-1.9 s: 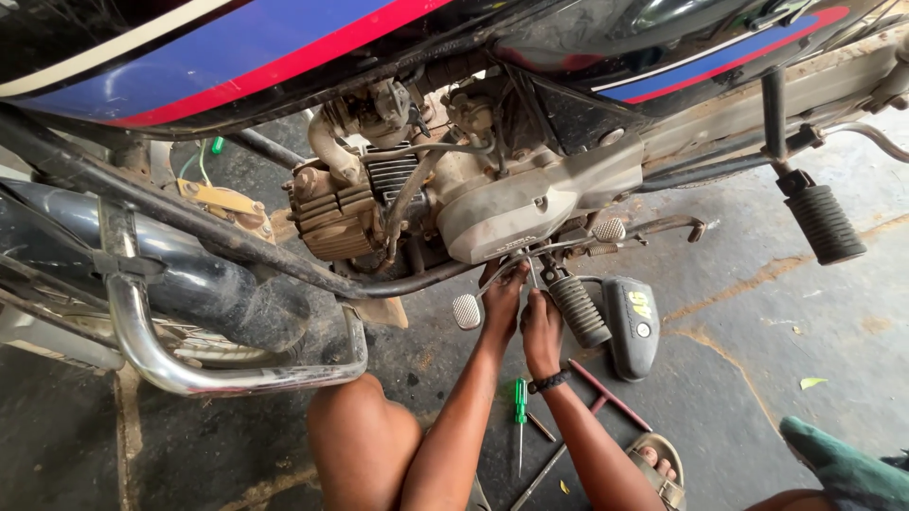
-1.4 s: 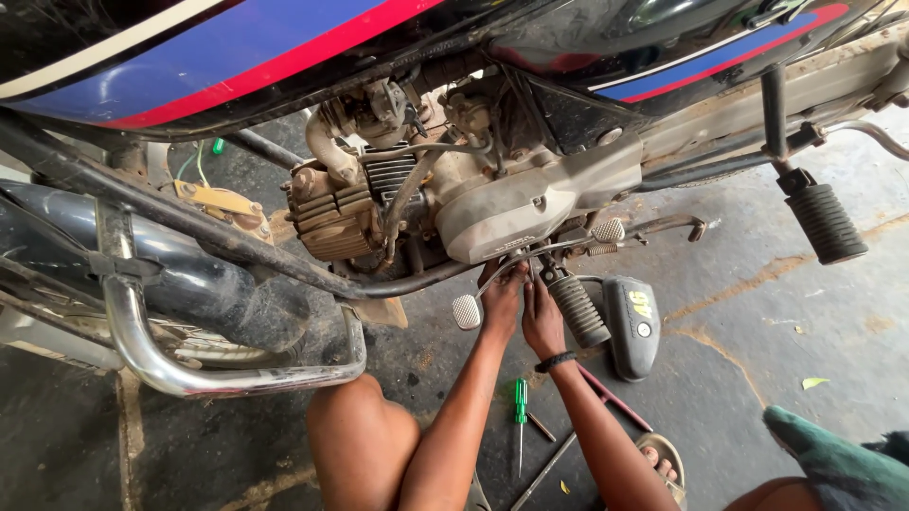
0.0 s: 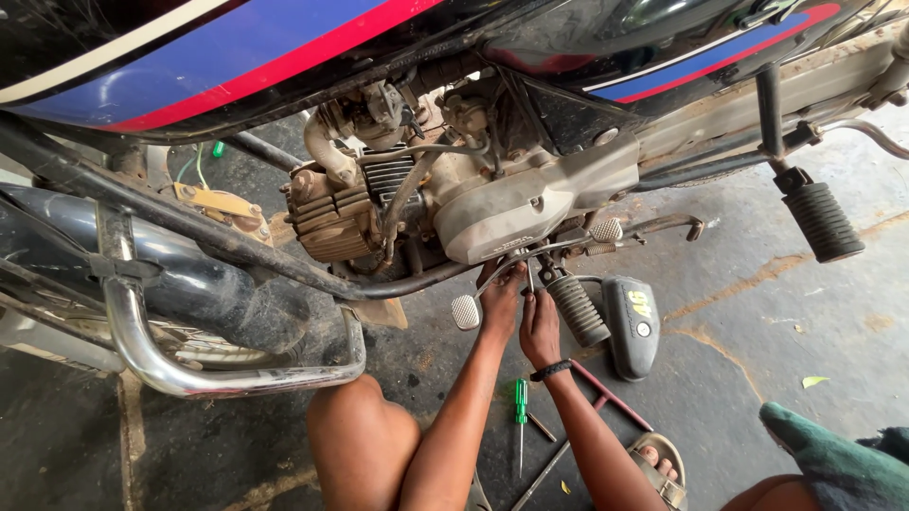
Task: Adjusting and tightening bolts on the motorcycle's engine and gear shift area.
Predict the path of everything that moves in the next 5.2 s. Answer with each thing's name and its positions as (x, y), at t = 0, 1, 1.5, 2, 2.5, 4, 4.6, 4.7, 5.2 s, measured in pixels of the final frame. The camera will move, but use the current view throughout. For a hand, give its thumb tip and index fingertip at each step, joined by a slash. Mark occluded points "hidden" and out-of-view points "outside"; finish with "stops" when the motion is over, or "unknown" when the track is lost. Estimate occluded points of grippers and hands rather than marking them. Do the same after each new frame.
right hand: (530, 296)/(528, 294) (524, 291)/(525, 280) (531, 289)/(533, 275) (527, 282)/(529, 267) (529, 270)/(526, 249) (531, 290)/(528, 284) (528, 283)/(532, 268) (527, 279)/(532, 265) (529, 293)/(525, 299)

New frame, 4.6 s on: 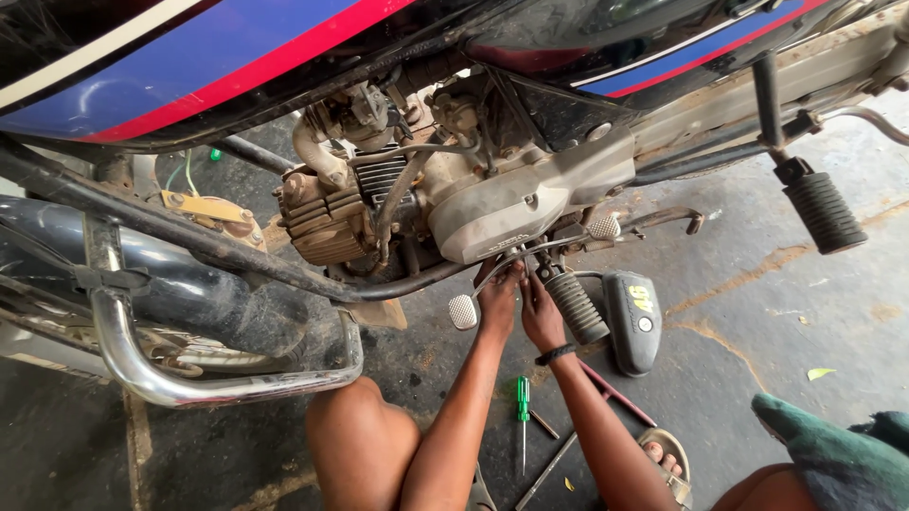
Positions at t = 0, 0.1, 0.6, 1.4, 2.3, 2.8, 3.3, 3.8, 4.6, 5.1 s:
silver metal spanner: (527, 271) (528, 269) (533, 271) hidden (527, 267) (528, 273) (531, 312) (497, 307) (480, 306) (478, 301)
left hand: (519, 263)/(512, 245) (522, 263)/(512, 246) (523, 262)/(513, 245) (522, 263)/(513, 244) (522, 263)/(510, 242) (521, 261)/(511, 243) (530, 266)/(522, 246) (519, 260)/(512, 248) (486, 286)/(482, 274) (524, 257)/(518, 245)
right hand: (526, 281)/(530, 266) (526, 277)/(530, 263) (527, 292)/(524, 297) (528, 272)/(528, 254) (523, 276)/(528, 254) (522, 283)/(527, 270) (529, 332)/(531, 330) (523, 314)/(523, 299) (504, 323)/(516, 316) (503, 318)/(516, 309)

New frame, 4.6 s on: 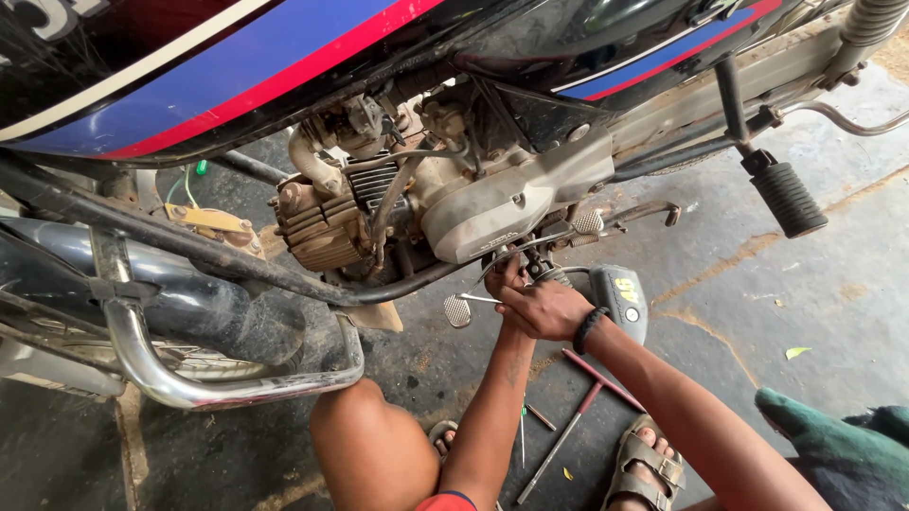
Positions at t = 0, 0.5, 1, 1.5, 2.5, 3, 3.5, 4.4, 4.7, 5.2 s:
silver metal spanner: (480, 298) (478, 293) (482, 289) (482, 292) (485, 290) (484, 288) (484, 289) (537, 253) (560, 229) (571, 224)
left hand: (483, 281)/(478, 270) (517, 251)/(511, 240) (520, 252)/(515, 241) (517, 257)/(509, 247) (468, 298)/(466, 290) (450, 308)/(451, 303) (487, 267)/(492, 264) (523, 253)/(512, 240) (521, 250)/(520, 243) (521, 250)/(510, 240)
right hand: (503, 312)/(514, 305) (502, 307)/(514, 298) (505, 306)/(513, 297) (506, 308)/(515, 300) (508, 305)/(515, 295) (508, 303)/(517, 295) (507, 305)/(514, 294) (539, 268)/(542, 263) (557, 246)/(560, 245) (562, 241)/(571, 242)

